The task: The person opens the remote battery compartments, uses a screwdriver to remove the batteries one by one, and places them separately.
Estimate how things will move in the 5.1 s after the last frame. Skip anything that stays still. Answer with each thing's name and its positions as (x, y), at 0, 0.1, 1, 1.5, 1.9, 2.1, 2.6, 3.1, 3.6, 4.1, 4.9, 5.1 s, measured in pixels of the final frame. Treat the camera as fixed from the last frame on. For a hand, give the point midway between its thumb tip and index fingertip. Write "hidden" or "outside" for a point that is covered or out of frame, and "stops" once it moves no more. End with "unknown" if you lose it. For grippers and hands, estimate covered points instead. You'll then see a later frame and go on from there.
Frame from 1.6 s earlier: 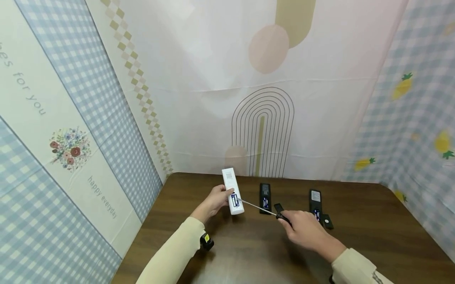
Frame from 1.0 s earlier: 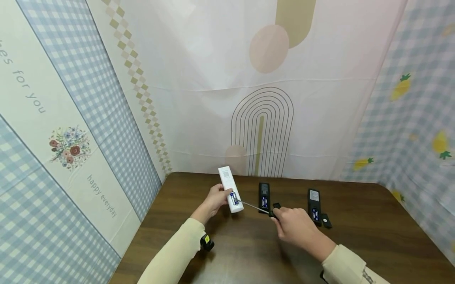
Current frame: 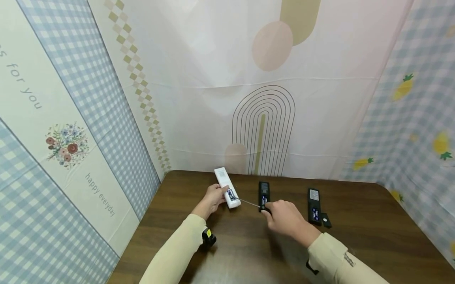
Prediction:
white remote control: (227, 187) (227, 186) (224, 181) (223, 179) (223, 178) (223, 179) (223, 179) (222, 182) (225, 187) stops
blue and silver battery: (232, 194) (232, 193) (230, 190) (232, 194) (240, 226) stops
blue and silver battery: (230, 195) (230, 194) (228, 191) (228, 188) (228, 188) (228, 188) (228, 189) (227, 189) (228, 194) (228, 195) (253, 207) (257, 207)

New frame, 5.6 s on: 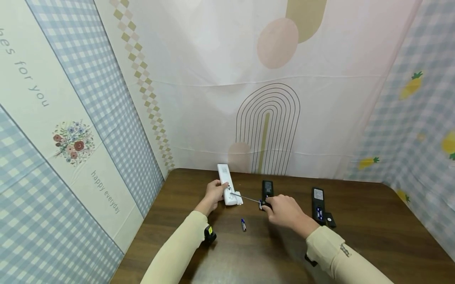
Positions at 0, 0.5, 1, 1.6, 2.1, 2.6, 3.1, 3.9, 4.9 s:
white remote control: (227, 185) (224, 188) (222, 193) stops
black-handled screwdriver: (260, 201) (267, 198) (283, 200) (291, 205) (295, 204) (307, 203) (313, 205) (309, 206) (306, 206)
black remote control: (267, 192) (267, 192) (267, 192) (267, 192) (267, 192) (267, 192) (270, 195) (270, 195) (257, 183)
blue and silver battery: (269, 199) (269, 199) (269, 199) (269, 199) (269, 199) (269, 199) (270, 201) (271, 201) (259, 191)
blue and silver battery: (266, 199) (266, 199) (266, 199) (266, 199) (266, 199) (266, 199) (267, 201) (269, 201) (256, 191)
left hand: (229, 183) (225, 185) (221, 192) (220, 194) (220, 194) (249, 189) (270, 195) (270, 191) (257, 180)
right hand: (266, 206) (274, 203) (291, 209) (298, 214) (303, 212) (313, 211) (318, 212) (315, 213) (312, 214)

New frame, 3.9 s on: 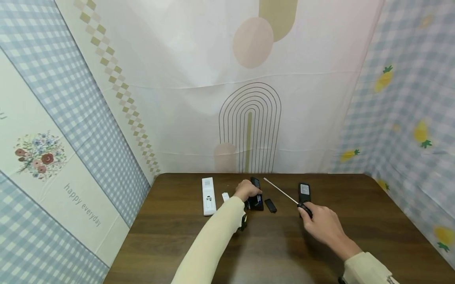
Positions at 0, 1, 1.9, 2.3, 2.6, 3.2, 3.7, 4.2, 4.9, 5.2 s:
black-handled screwdriver: (295, 202) (292, 203) (284, 210) (280, 210) (280, 209) (280, 208) (279, 205) stops
black remote control: (256, 194) (242, 183) (248, 183) (248, 183) (248, 186) (249, 188) (249, 187) (248, 186) stops
blue and silver battery: (259, 200) (246, 191) (253, 191) (253, 191) (253, 193) (253, 195) (253, 192) (251, 190) stops
blue and silver battery: (257, 200) (243, 191) (250, 191) (249, 191) (250, 193) (250, 195) (250, 193) (248, 192) stops
left hand: (257, 190) (244, 180) (251, 180) (249, 182) (250, 183) (251, 184) (250, 182) stops
right hand: (301, 209) (298, 210) (290, 216) (288, 216) (286, 214) (287, 216) (286, 212) (285, 209) stops

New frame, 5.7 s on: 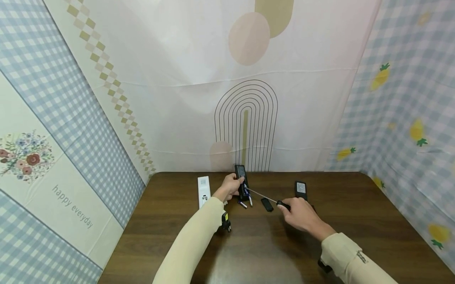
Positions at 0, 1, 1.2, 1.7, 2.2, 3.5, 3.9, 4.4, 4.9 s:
blue and silver battery: (251, 201) (309, 264) stops
right hand: (281, 207) (283, 205) (284, 205) (286, 205) (288, 206) (288, 209) (289, 212) (287, 215) (285, 215)

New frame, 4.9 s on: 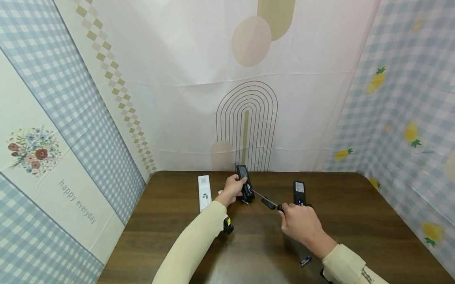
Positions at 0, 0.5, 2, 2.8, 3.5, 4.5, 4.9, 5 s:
blue and silver battery: (250, 189) (250, 190) (244, 190) (243, 188) (243, 188) (230, 207) stops

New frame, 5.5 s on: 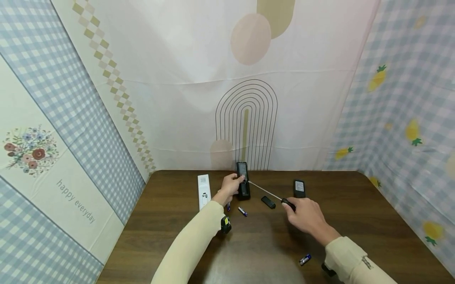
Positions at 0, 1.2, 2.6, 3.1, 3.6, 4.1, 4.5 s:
black-handled screwdriver: (279, 198) (293, 194) (294, 195) (324, 199) (332, 202) stops
black remote control: (243, 181) (252, 198) stops
left hand: (243, 175) (252, 193) (250, 195) (238, 191) (240, 191) (273, 195) (297, 203)
right hand: (286, 202) (299, 199) (301, 200) (327, 204) (339, 208) stops

